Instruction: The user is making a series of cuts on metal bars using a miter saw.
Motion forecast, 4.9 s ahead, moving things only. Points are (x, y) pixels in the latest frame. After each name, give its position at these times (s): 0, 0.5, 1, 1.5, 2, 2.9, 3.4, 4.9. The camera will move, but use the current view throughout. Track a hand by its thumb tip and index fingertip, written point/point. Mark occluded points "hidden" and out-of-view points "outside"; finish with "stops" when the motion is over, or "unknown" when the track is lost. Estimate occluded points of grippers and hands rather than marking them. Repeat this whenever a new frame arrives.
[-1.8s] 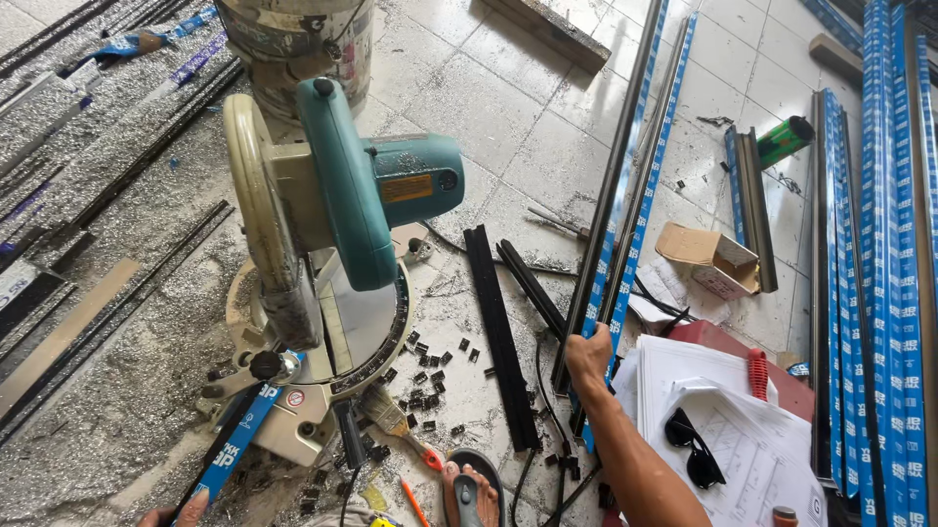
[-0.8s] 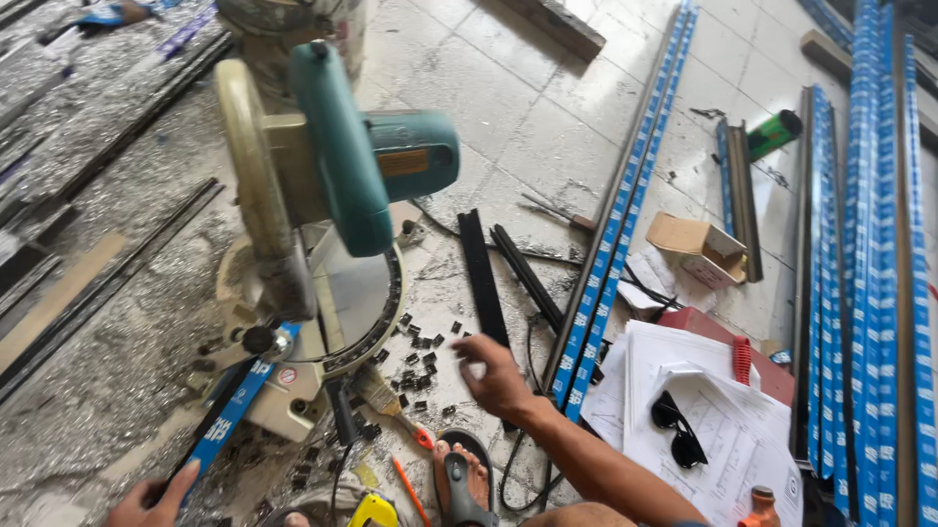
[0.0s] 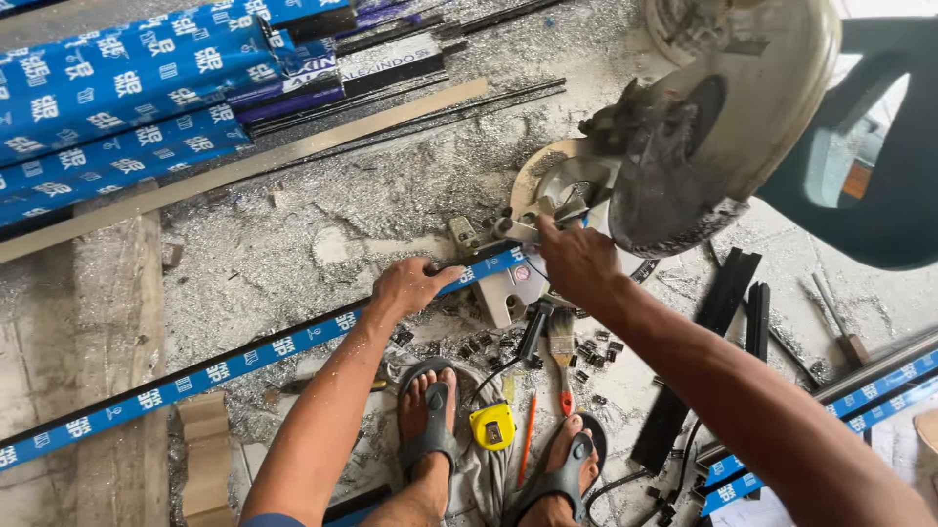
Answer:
black metal bar with blue film: (256, 356) (300, 371) (304, 370) (301, 369) (316, 358) (337, 336) (351, 326) (327, 338)
left hand: (461, 275)/(434, 294) (466, 335)/(426, 318) (460, 330)/(432, 319) (447, 321)/(437, 313) (460, 323)/(447, 298) (499, 293)/(474, 269) (499, 291)/(474, 271) (510, 286)/(475, 259)
right hand: (543, 263)/(548, 248) (467, 327)/(467, 302) (463, 326)/(468, 298) (437, 346)/(440, 301) (446, 324)/(450, 294) (490, 307)/(505, 277) (501, 303)/(521, 268) (561, 286)/(553, 232)

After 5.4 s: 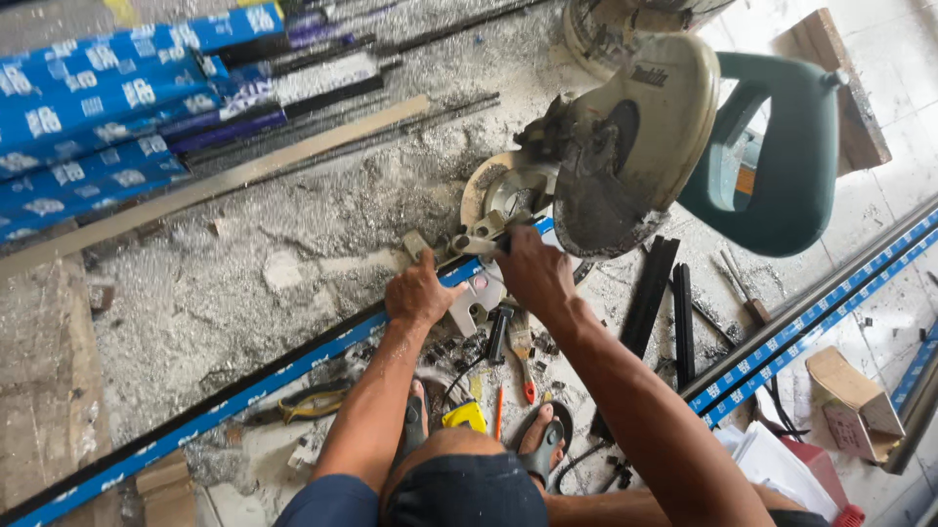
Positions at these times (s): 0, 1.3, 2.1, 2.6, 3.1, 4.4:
black metal bar with blue film: (271, 378) (300, 368) (347, 337) (364, 333) (361, 329) (368, 326)
teal and beige miter saw: (674, 158) (674, 158) (627, 217) (615, 217) (617, 218) (624, 227)
right hand: (491, 263)/(512, 251) (754, 144)/(882, 40) (639, 310)/(721, 255) (617, 311)/(686, 269) (614, 314)/(687, 274) (615, 321)/(691, 281)

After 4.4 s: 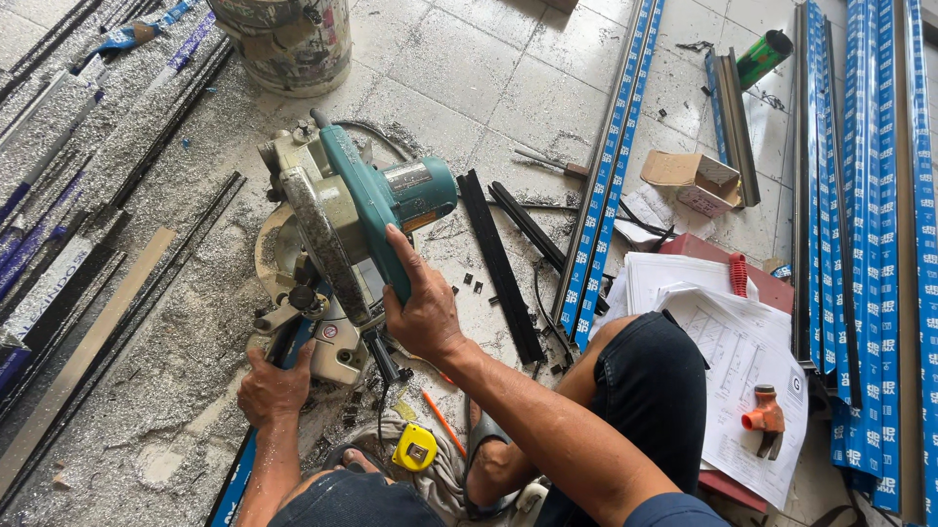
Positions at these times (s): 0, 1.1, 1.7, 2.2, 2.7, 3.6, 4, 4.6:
black metal bar with blue film: (246, 451) (241, 457) (240, 459) (236, 464) (220, 495) outside outside (208, 493)
teal and beige miter saw: (349, 220) (347, 226) (346, 230) (347, 231) (345, 229) (312, 166) (339, 134) (339, 134)
right hand: (389, 298)/(392, 233) (392, 311)/(395, 260) (392, 314)/(397, 267) (392, 315)/(397, 271) (395, 320)/(405, 280) (306, 90)/(343, 14) (297, 223)/(299, 220) (522, 218)/(514, 206)

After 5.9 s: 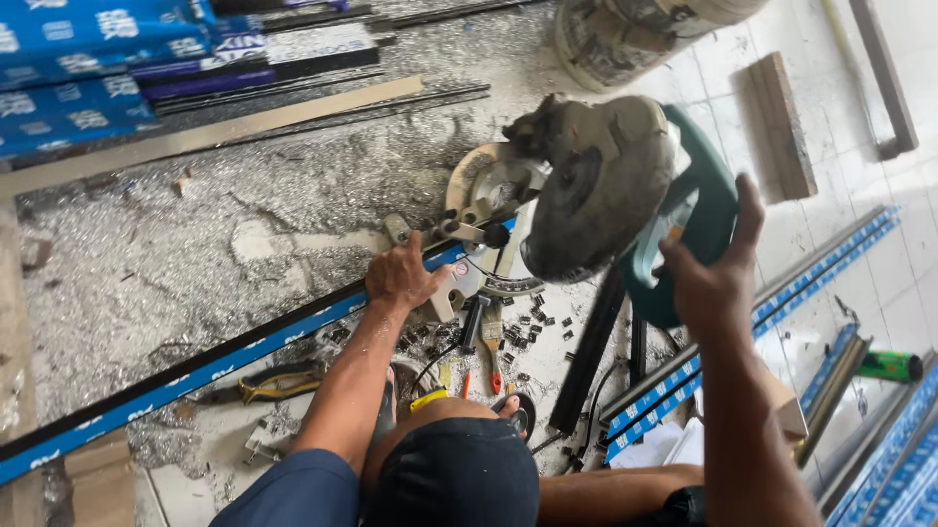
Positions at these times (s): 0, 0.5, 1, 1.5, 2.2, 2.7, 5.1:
black metal bar with blue film: (249, 348) (226, 362) (211, 366) (195, 376) (261, 331) (296, 305) (230, 364)
teal and beige miter saw: (623, 205) (583, 214) (569, 211) (558, 217) (638, 168) stops
left hand: (452, 274)/(420, 252) (450, 279)/(420, 262) (449, 271)/(415, 261) (447, 278)/(415, 259) (455, 275)/(412, 241) (432, 268)/(402, 245) (348, 345)/(334, 328)
right hand: (669, 251)/(742, 183) (607, 297)/(676, 258) (576, 311)/(637, 284) (551, 318)/(610, 299) (713, 188)/(806, 103) (475, 247)/(482, 225) (526, 286)/(528, 256)

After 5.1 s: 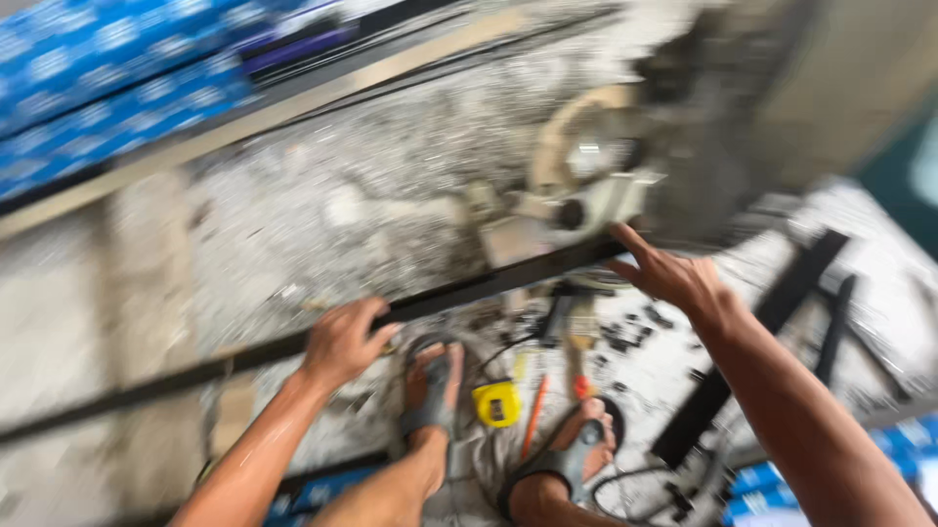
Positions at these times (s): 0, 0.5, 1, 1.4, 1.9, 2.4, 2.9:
black metal bar with blue film: (300, 344) (472, 286) (419, 301) (286, 364) (298, 340) (290, 332) (290, 332)
yellow tape measure: (497, 404) (497, 404) (497, 404) (497, 404) (497, 404) (499, 373) (510, 389)
orange pencil: (535, 414) (535, 414) (535, 414) (535, 414) (529, 424) (529, 399) (565, 401)
right hand: (613, 275)/(620, 236) (696, 233)/(722, 179) (626, 249)/(651, 194) (558, 355)/(558, 336) (538, 400)/(543, 383) (532, 380)/(540, 364) (548, 395)/(538, 382)

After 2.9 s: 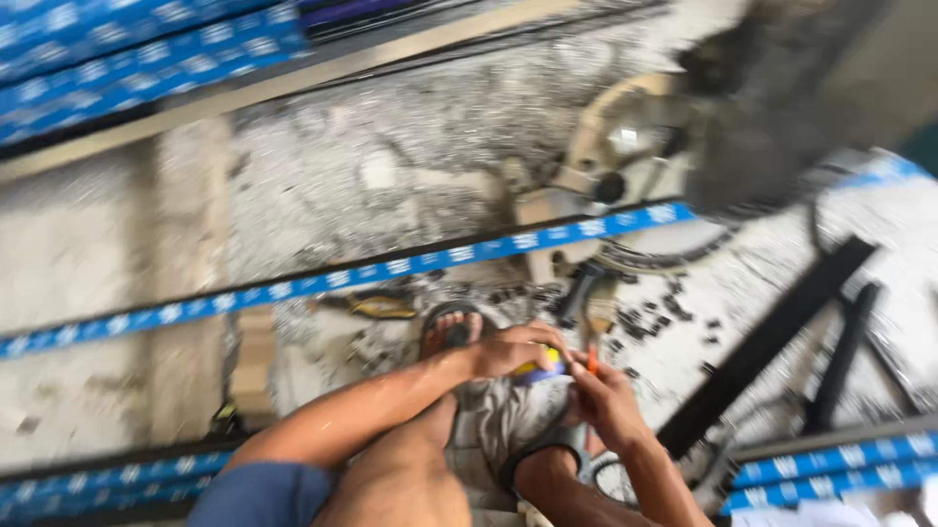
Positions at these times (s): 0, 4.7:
yellow tape measure: (539, 362) (434, 307)
orange pencil: (591, 384) (789, 265)
left hand: (550, 372)/(569, 371) (449, 303)/(429, 255)
right hand: (575, 375)/(565, 363) (868, 234)/(847, 212)

